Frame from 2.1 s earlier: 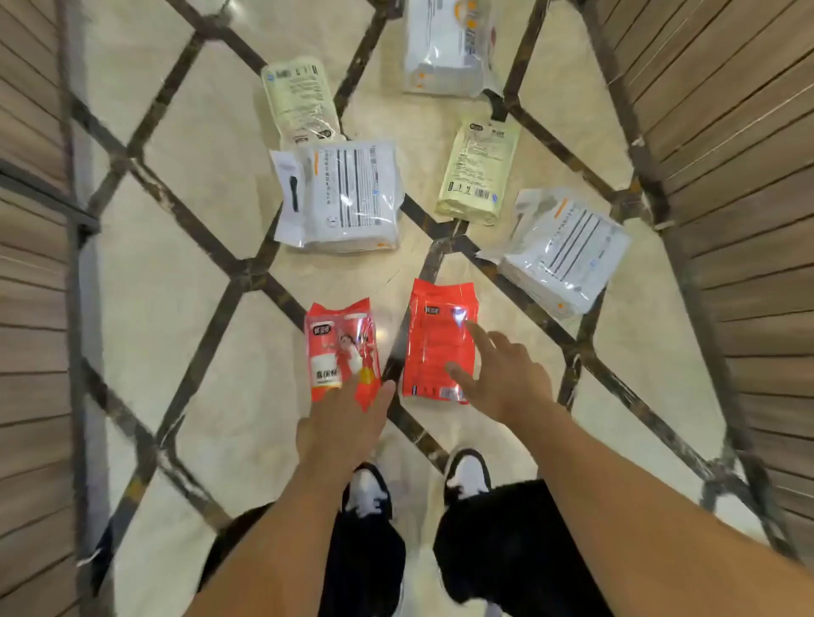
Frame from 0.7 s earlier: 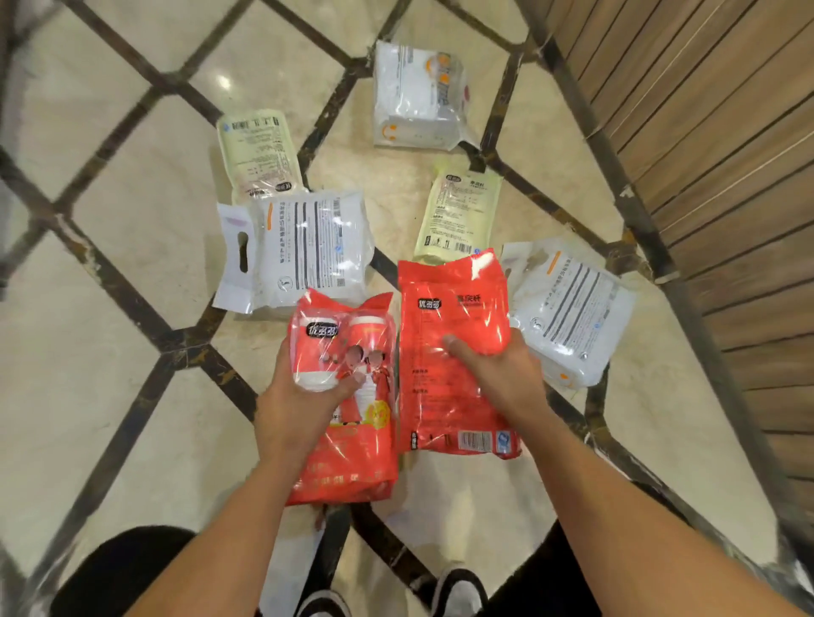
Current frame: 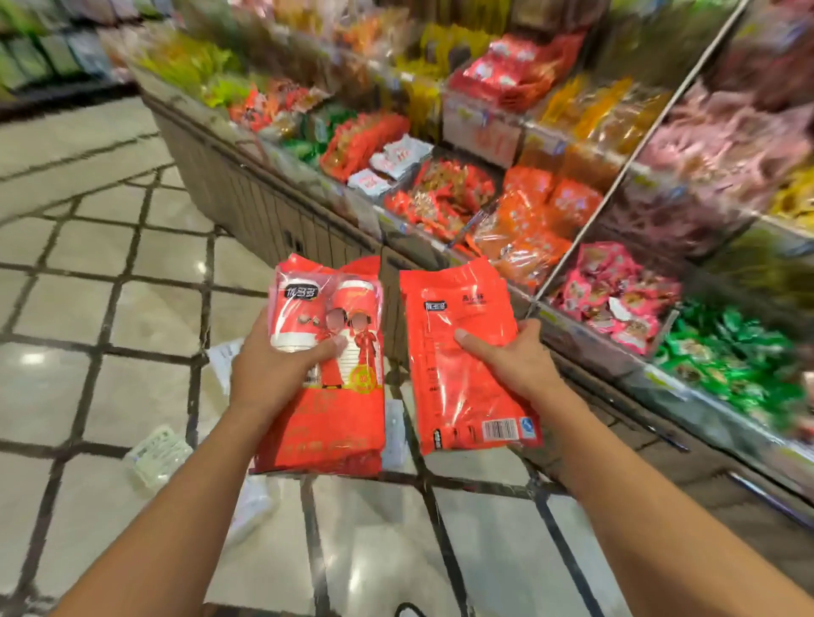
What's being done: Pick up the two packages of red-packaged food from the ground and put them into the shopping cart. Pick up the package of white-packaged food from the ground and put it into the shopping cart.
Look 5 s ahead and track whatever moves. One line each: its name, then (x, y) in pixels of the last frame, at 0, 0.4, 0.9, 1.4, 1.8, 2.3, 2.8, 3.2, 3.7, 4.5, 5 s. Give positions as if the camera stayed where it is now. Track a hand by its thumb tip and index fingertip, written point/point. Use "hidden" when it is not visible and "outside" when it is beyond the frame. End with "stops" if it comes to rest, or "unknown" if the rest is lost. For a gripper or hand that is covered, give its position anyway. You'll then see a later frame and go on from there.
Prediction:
red package with picture front: (326, 366) (786, 285) hidden hidden hidden hidden outside outside outside outside hidden
red package with barcode back: (466, 356) outside hidden hidden hidden hidden hidden outside outside outside hidden
left hand: (346, 340)/(304, 317) outside/(718, 172) unknown
right hand: (457, 331)/(504, 329) outside unknown

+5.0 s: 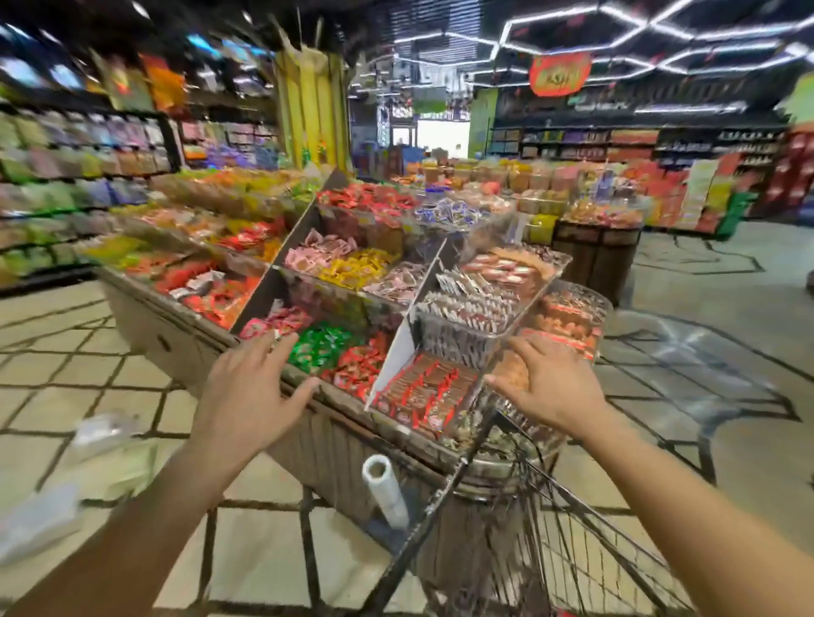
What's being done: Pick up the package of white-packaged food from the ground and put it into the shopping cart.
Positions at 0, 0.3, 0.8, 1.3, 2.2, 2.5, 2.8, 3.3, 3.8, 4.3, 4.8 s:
white package with black stripes: hidden hidden (31, 520) (31, 520) (31, 520) (31, 520) (31, 520) (31, 520) (36, 516) (12, 459) outside
left hand: (318, 376)/(290, 343) outside outside outside outside outside outside outside (22, 516)/(14, 520) (1, 462)/outside outside
right hand: (476, 367)/(502, 333) (217, 321)/(271, 269) outside outside outside outside outside (30, 467)/(45, 461) (51, 504)/(70, 493) (27, 450)/(42, 442) outside/(17, 296)

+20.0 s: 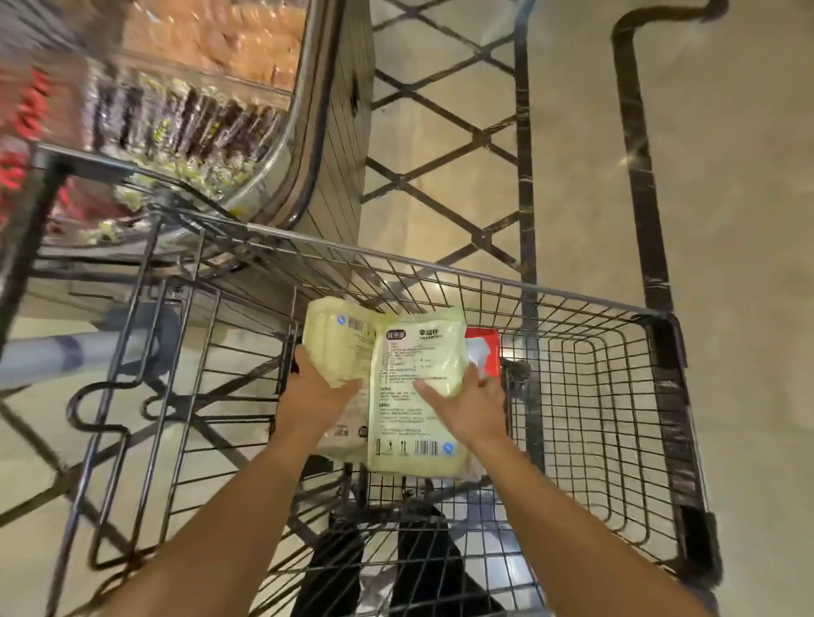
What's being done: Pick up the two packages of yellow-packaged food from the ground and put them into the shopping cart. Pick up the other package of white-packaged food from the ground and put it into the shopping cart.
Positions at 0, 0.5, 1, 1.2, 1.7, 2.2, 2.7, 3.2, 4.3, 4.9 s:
pale yellow package: (338, 375) (268, 445) hidden hidden hidden hidden hidden hidden hidden hidden
pale yellow package: (418, 392) (360, 454) hidden hidden hidden hidden hidden hidden hidden hidden
left hand: (363, 381)/(309, 354) (209, 370)/(155, 296) unknown
right hand: (416, 377)/(473, 361) (282, 346)/(321, 272) unknown

